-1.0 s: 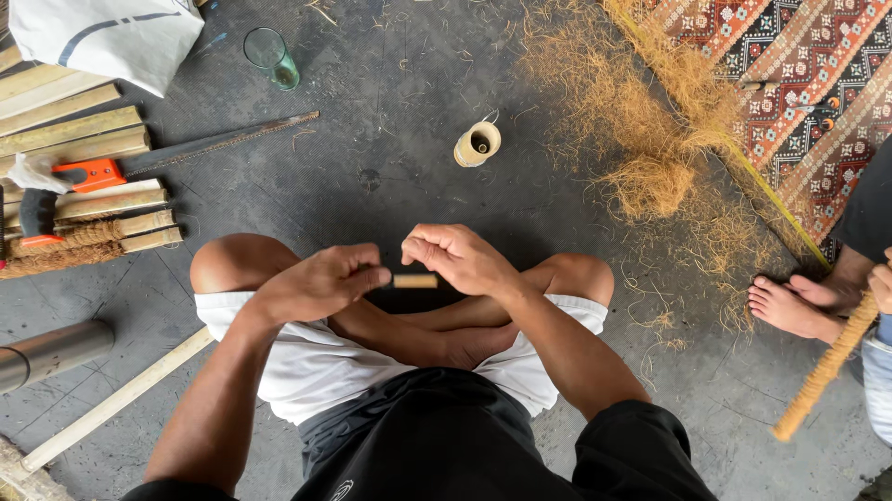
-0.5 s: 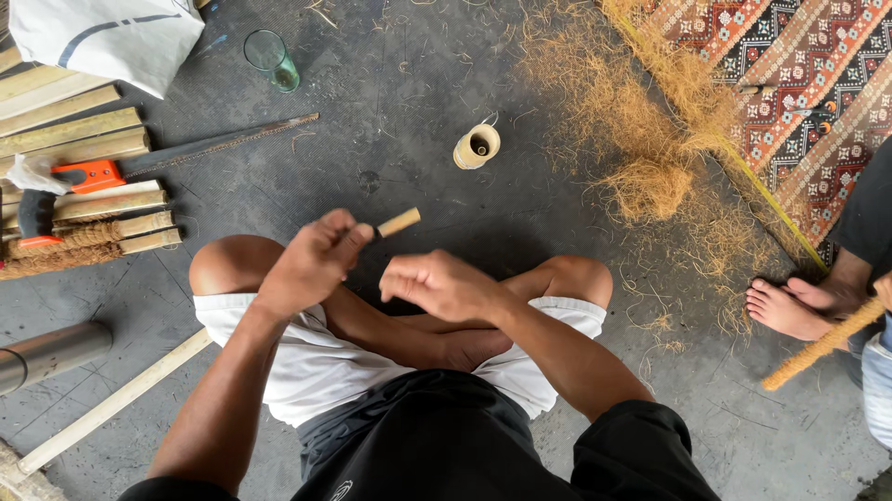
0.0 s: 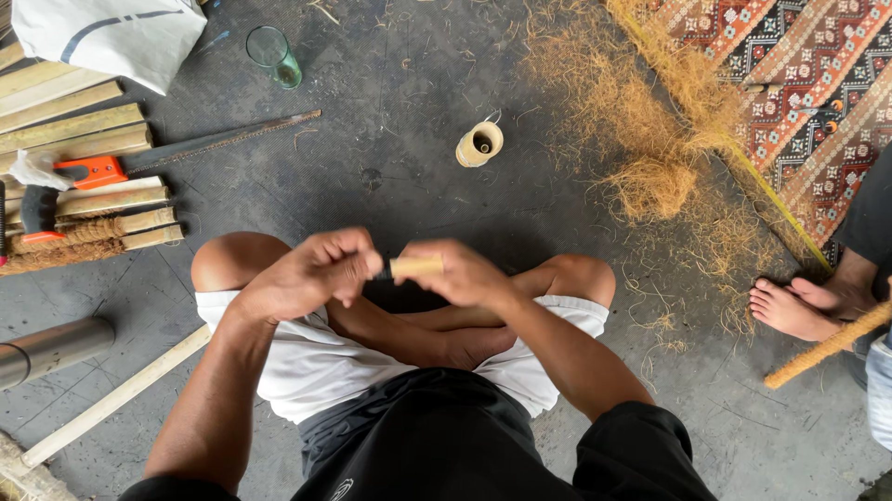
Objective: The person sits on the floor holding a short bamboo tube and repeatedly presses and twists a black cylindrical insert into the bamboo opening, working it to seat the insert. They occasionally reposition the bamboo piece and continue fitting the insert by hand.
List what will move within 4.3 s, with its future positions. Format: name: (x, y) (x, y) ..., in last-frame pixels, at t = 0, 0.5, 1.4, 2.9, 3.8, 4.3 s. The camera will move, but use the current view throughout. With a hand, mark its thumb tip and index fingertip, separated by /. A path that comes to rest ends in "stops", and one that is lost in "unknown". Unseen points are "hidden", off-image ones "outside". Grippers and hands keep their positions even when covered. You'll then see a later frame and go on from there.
short bamboo tube with black end: (413, 267) (390, 251) (405, 266) (403, 273) (416, 280) (398, 239)

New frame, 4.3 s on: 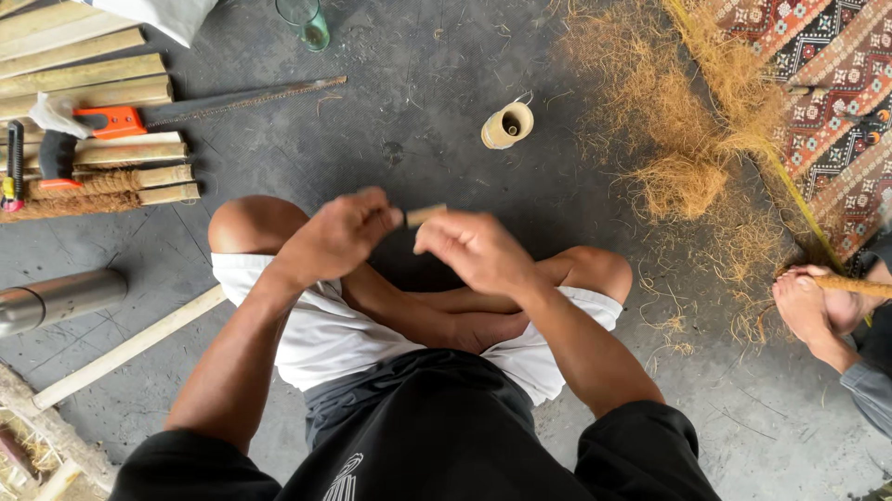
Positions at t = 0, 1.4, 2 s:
short bamboo tube with black end: (421, 216) (415, 201) (458, 242)
left hand: (398, 221)/(384, 234) (401, 213)/(392, 224) (400, 238)/(403, 246)
right hand: (427, 235)/(424, 250) (441, 228)/(438, 244) (446, 218)/(443, 234)

